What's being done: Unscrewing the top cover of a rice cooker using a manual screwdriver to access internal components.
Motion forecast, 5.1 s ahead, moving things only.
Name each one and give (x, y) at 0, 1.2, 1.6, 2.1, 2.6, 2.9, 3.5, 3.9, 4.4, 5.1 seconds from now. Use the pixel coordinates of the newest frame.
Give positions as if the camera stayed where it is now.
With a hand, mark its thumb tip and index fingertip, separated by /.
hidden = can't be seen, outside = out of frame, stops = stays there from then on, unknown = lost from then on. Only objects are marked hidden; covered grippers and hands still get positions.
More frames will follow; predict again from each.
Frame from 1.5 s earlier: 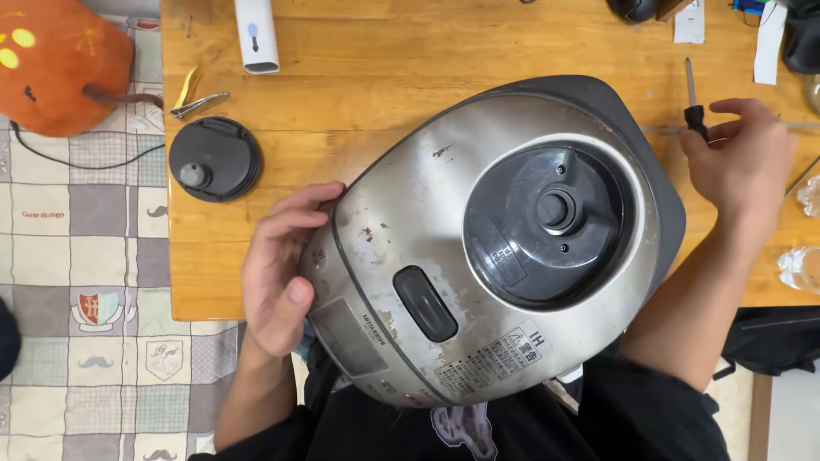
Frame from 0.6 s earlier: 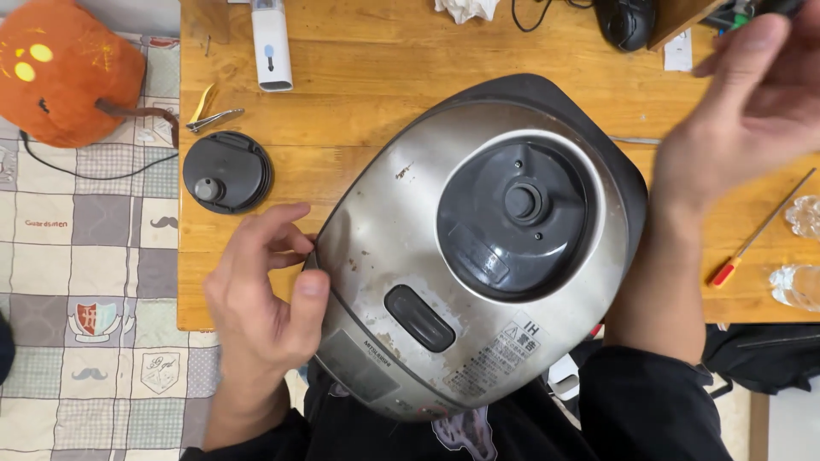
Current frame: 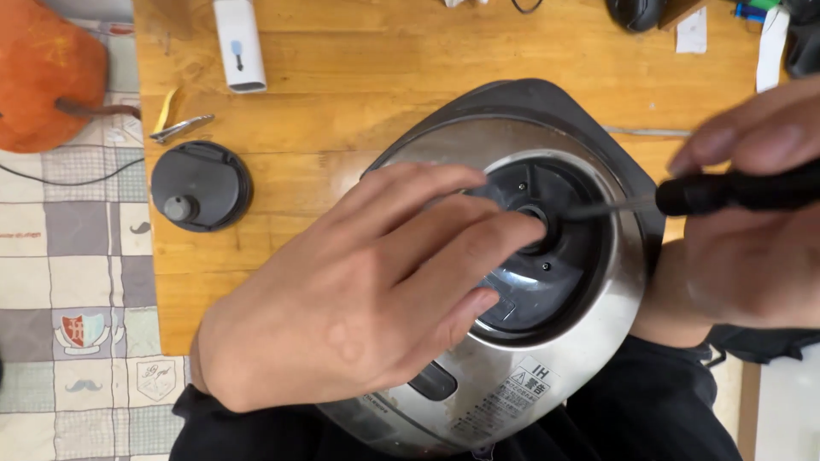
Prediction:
black-handled screwdriver: (698, 195) (663, 195) (654, 186) (656, 193) (660, 194) (652, 184) (664, 172) (661, 173) stops
silver rice cooker: (487, 266) (490, 252) stops
left hand: (495, 285)/(522, 227) (504, 237)/(508, 227) (515, 249)/(503, 228) (520, 260)/(502, 235) (524, 267)/(507, 235) (523, 268)/(502, 239) (524, 271)/(498, 244) (523, 271)/(500, 241) (529, 281)/(516, 223) (529, 291)/(508, 230)
right hand: (810, 198)/(722, 167) (776, 244)/(733, 206) (786, 221)/(749, 149) (777, 296)/(712, 188) (791, 297)/(731, 163) (781, 243)/(747, 195) (762, 255)/(728, 149) (776, 248)/(739, 142) (776, 250)/(734, 143) (798, 224)/(757, 117)

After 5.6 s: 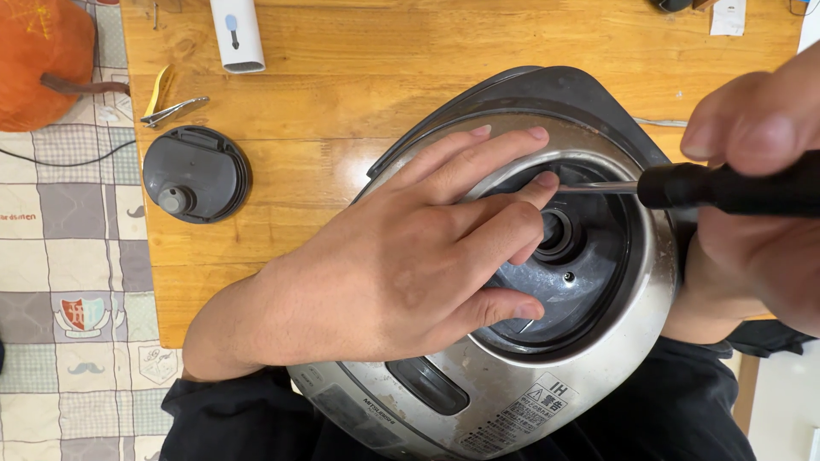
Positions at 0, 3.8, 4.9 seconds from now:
left hand: (542, 314)/(517, 243) (549, 318)/(508, 259) (545, 312)/(572, 207)

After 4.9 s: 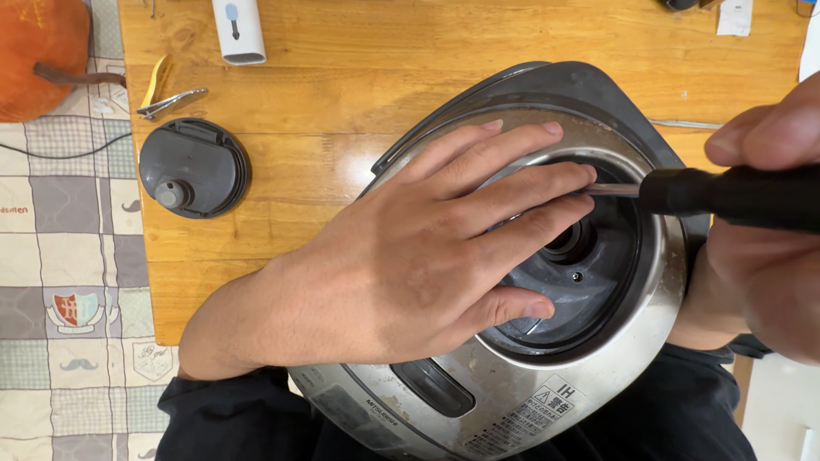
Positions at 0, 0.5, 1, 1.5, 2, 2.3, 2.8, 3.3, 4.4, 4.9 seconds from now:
left hand: (551, 310)/(581, 204) (553, 311)/(580, 205) (552, 306)/(576, 207) (554, 308)/(573, 217) (556, 308)/(577, 219) (558, 308)/(576, 216) (557, 308)/(576, 217) (557, 308)/(578, 216) (558, 311)/(575, 219) (524, 291)/(557, 199)

